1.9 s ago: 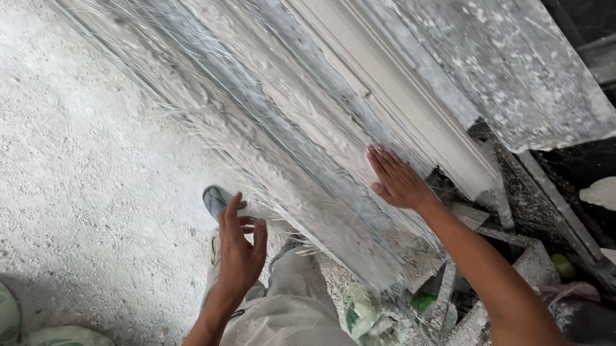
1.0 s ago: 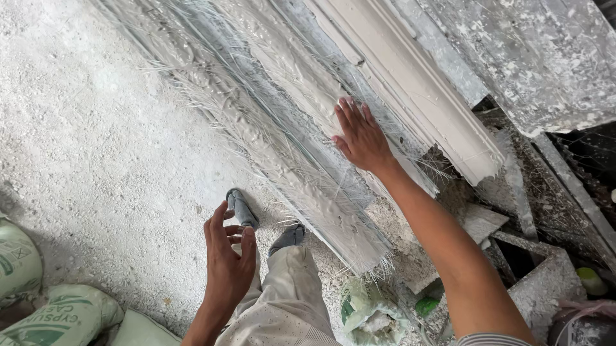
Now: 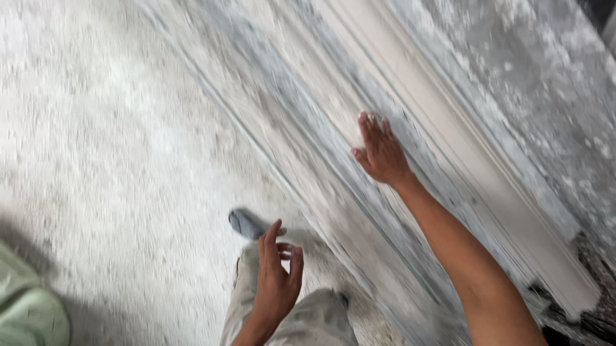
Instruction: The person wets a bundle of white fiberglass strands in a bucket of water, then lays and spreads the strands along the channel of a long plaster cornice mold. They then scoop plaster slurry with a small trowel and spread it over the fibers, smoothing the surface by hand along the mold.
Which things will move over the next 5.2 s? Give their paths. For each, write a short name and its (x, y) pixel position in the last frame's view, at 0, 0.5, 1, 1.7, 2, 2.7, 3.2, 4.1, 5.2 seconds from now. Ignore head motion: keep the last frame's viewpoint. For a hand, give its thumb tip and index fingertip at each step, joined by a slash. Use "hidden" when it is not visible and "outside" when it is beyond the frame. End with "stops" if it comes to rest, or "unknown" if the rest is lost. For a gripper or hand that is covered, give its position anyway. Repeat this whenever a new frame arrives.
left hand: (299, 249)/(278, 220) (136, 99)/(110, 67) outside outside outside outside outside outside outside
right hand: (354, 150)/(364, 117) (257, 26)/outside outside outside outside outside outside outside outside

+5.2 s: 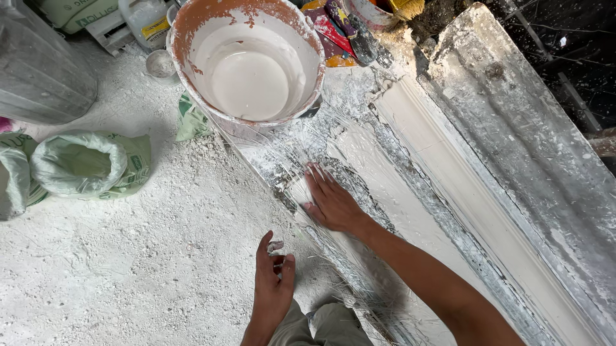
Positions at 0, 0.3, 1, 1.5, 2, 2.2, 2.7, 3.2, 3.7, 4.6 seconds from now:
left hand: (291, 257)/(270, 234) (296, 265)/(274, 241) outside outside outside outside outside outside outside outside
right hand: (306, 203)/(308, 172) (302, 195)/(303, 165) (404, 321)/(402, 290) outside outside outside outside outside outside outside

